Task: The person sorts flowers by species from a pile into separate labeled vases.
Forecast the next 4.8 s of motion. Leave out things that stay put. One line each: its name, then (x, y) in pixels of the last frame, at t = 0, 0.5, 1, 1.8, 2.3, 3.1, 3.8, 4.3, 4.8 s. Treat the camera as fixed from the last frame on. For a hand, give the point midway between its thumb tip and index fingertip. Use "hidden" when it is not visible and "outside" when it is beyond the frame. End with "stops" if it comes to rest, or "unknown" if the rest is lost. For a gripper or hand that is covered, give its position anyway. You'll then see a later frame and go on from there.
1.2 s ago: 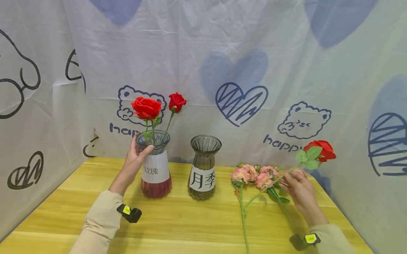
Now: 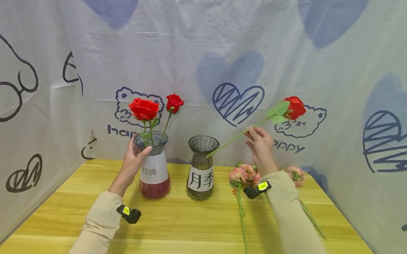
red rose with leafy stem: (269, 118) (256, 112) (233, 108) (195, 97) (168, 104) (160, 132) (164, 131) stops
right hand: (246, 127) (230, 120) (209, 116) (179, 115) (161, 124) (167, 134) (203, 132) (225, 140) (238, 154)

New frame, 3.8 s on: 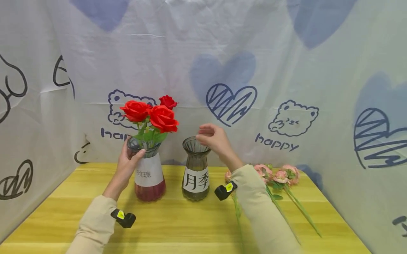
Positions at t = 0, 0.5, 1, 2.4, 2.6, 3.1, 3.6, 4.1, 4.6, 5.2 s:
pink China rose sprig: (230, 179) (230, 179) (230, 179) (230, 179) (230, 179) (236, 182) (238, 178) (245, 164) (257, 166) (272, 164)
left hand: (140, 141) (139, 151) (138, 165) (191, 144) stops
right hand: (197, 132) (219, 140) (233, 154) (235, 198) (234, 200) (234, 202) (235, 197) (238, 183) (244, 175) (252, 170)

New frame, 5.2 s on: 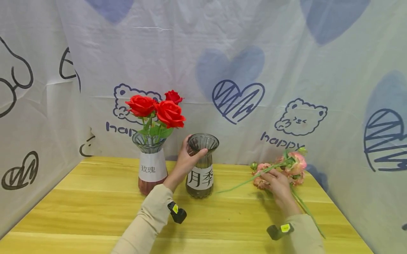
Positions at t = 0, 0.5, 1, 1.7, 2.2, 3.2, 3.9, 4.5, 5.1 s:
pink China rose sprig: (282, 164) (292, 153) (300, 134) (291, 108) (271, 99) (219, 98) (203, 123) stops
right hand: (256, 169) (265, 157) (270, 139) (261, 117) (243, 115) (210, 122) (204, 128) (216, 131) (232, 138)

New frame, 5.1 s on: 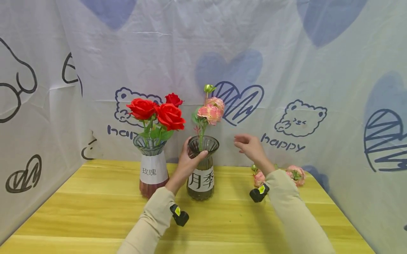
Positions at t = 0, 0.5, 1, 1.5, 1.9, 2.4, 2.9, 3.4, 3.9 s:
pink China rose sprig: (260, 181) (260, 181) (260, 181) (260, 181) (260, 181) (268, 186) (269, 177) (270, 160) (278, 155)
right hand: (232, 139) (258, 152) (276, 171) (276, 187) (274, 195) (274, 197) (274, 190) (271, 175) (269, 168)

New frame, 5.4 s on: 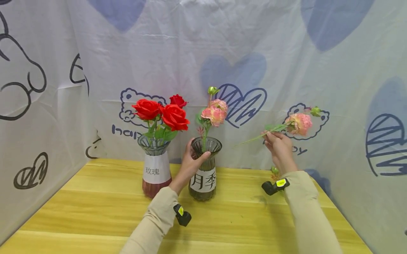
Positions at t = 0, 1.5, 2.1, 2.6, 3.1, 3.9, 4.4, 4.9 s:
pink China rose sprig: (284, 127) (221, 120) (224, 133) stops
pink China rose sprig: (275, 174) (275, 174) (275, 174) (275, 174) (275, 174) (275, 174) (291, 185) (294, 181)
right hand: (262, 131) (213, 135) (221, 142) (235, 151) (265, 154) (294, 186) (296, 200) (291, 196)

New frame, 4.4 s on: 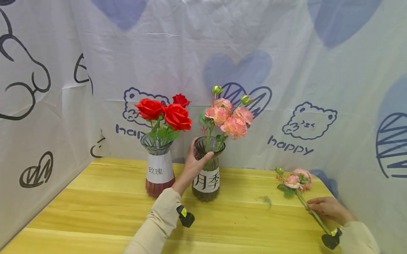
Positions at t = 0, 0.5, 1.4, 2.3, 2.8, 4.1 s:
pink China rose sprig: (296, 189) (298, 186) (300, 176) (298, 157) (290, 144) (260, 124)
right hand: (301, 201) (296, 197) (290, 190) (282, 165) (271, 152) (236, 136)

